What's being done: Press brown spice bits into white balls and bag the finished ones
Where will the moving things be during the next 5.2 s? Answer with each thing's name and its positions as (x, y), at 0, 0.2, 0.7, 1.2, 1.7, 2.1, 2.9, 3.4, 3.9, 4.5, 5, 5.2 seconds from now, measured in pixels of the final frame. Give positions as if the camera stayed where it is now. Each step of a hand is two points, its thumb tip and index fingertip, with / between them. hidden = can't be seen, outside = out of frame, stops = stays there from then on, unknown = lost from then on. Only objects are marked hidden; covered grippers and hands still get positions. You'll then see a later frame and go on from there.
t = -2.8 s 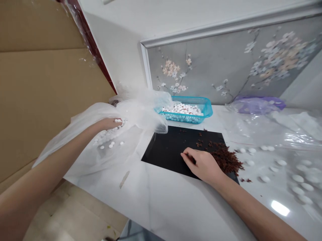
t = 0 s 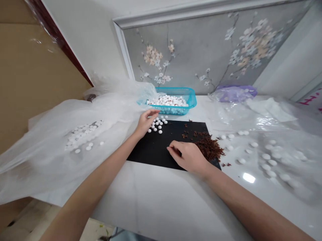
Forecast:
left hand: (157, 114)/(160, 112) (149, 114)/(152, 113) (154, 138)/(151, 125) (151, 125)/(150, 124) (151, 135)/(143, 139) (152, 134)/(149, 133) (169, 151)/(169, 149) stops
right hand: (170, 149)/(173, 154) (170, 149)/(173, 153) (171, 147)/(173, 152) (191, 134)/(188, 132) (211, 124)/(205, 122) (205, 134)/(203, 136) (173, 144)/(173, 147) (172, 147)/(172, 149) (172, 148)/(171, 149) (171, 149)/(170, 150) (176, 150)/(170, 150) (177, 152)/(171, 154)

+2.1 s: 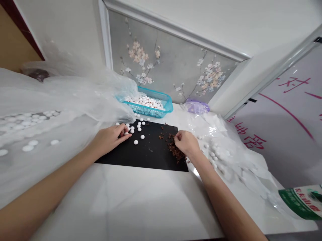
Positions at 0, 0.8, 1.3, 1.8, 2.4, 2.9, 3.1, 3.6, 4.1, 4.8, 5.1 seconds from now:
white ball: hidden (146, 151) (148, 151) (147, 152) (147, 151) (148, 151) (148, 152) (148, 151) (146, 149) (142, 142) (142, 142)
left hand: (130, 135)/(125, 134) (148, 153)/(147, 152) (148, 154)/(147, 152) (148, 154)/(147, 152) (149, 154)/(147, 152) (149, 154)/(147, 153) (148, 154)/(146, 153) (149, 154)/(146, 152) (147, 151)/(146, 150) (139, 140)/(142, 139) (147, 153)/(151, 148)
right hand: (178, 138)/(176, 140) (153, 146)/(152, 149) (151, 149)/(150, 151) (150, 150)/(149, 151) (150, 151)/(148, 153) (155, 152)/(149, 152) (156, 155)/(149, 156) (156, 157)/(149, 156) (175, 140)/(172, 136) (173, 139)/(170, 138) (170, 135)/(169, 137)

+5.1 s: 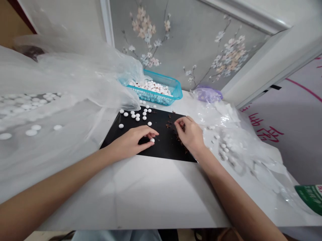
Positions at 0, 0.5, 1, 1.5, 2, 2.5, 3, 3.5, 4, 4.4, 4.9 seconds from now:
white ball: (152, 141) (152, 141) (152, 141) (152, 142) (153, 141) (153, 141) (153, 140) (154, 141) (154, 142) (154, 141) (147, 136)
brown spice bit: (175, 123) (156, 138) (153, 138) (154, 140) hidden hidden hidden hidden hidden hidden hidden
left hand: (153, 141)/(157, 136) (152, 144)/(155, 135) (153, 144)/(154, 135) (154, 144)/(153, 135) (153, 144)/(153, 136) (155, 144)/(153, 136) (154, 143)/(152, 141) (154, 144)/(149, 146) (153, 143)/(152, 143) (154, 143)/(154, 140) (146, 136)/(145, 125)
right hand: (177, 123)/(175, 125) (158, 138)/(157, 139) (157, 141)/(154, 141) (158, 145)/(152, 145) (155, 147)/(151, 148) (169, 138)/(160, 137) (182, 134)/(179, 134) (180, 131)/(177, 132) (174, 126)/(172, 126) (170, 129)/(167, 128) (171, 128)/(167, 127)

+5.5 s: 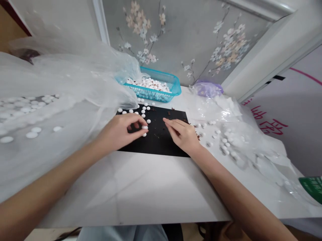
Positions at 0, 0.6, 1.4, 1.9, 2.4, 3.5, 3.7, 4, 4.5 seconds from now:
white ball: (145, 127) (153, 140) (153, 140) (153, 140) hidden (152, 137) (148, 134) (153, 132) (153, 132)
brown spice bit: (164, 119) (156, 134) (155, 138) (154, 139) hidden hidden hidden hidden hidden
left hand: (146, 132)/(144, 130) (154, 141)/(155, 130) (154, 141)/(153, 130) (154, 142)/(153, 132) (155, 143)/(151, 131) (152, 138)/(148, 132) (148, 135)/(147, 132) (148, 132)/(148, 129) (150, 130)/(151, 127)
right hand: (169, 126)/(161, 120) (159, 134)/(157, 136) (158, 139)/(158, 143) (156, 139)/(164, 147) (152, 142)/(160, 147) (171, 123)/(168, 123) (168, 126)/(166, 124) (166, 129)/(163, 129) (167, 126)/(164, 126)

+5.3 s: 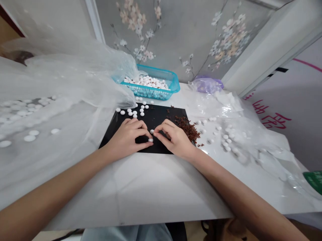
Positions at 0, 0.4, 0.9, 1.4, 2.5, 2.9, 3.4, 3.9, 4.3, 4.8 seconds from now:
white ball: (150, 140) (150, 140) (150, 140) (150, 140) (156, 134) stops
white ball: hidden hidden hidden hidden hidden (130, 116) (150, 137) (148, 139) (149, 139) (151, 141)
brown spice bit: hidden hidden hidden hidden hidden hidden hidden hidden (164, 133) (154, 138)
left hand: (152, 142)/(150, 139) (152, 143)/(148, 140) (153, 143)/(146, 142) (152, 143)/(145, 142) (135, 122)/(139, 119) (130, 119)/(131, 117) (148, 137)/(150, 131) (147, 140)/(148, 137) (148, 141)/(149, 140) (150, 144)/(151, 138)
right hand: (156, 134)/(155, 135) (154, 137)/(153, 138) (155, 139)/(154, 141) (154, 142)/(157, 148) (176, 125)/(174, 125) (175, 120)/(172, 120) (168, 125)/(162, 126) (169, 133)/(165, 132) (166, 134)/(166, 137) (156, 140)/(157, 143)

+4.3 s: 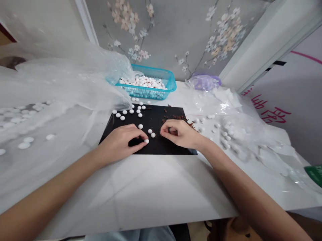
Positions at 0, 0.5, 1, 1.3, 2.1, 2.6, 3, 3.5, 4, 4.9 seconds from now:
white ball: (147, 141) (149, 142) (148, 142) (148, 142) (148, 142) (148, 143) (148, 143) (150, 140) (148, 138) (158, 140)
brown spice bit: (161, 134) (152, 140) (150, 141) (150, 141) (150, 141) (149, 142) (149, 142) (151, 140) (148, 138) hidden
left hand: (145, 143)/(146, 141) (147, 145)/(148, 140) (147, 145)/(148, 141) (147, 145)/(147, 141) (148, 145)/(146, 142) (148, 144)/(146, 142) (148, 145)/(146, 143) (149, 143)/(148, 139) (147, 139)/(149, 140) (126, 124)/(129, 121)
right hand: (163, 135)/(163, 138) (153, 141)/(155, 144) (152, 142)/(154, 145) (152, 141)/(155, 143) (150, 141)/(155, 144) (150, 142)/(154, 144) (150, 141)/(153, 145) (173, 118)/(174, 119) (176, 128)/(178, 127) (177, 121)/(177, 119)

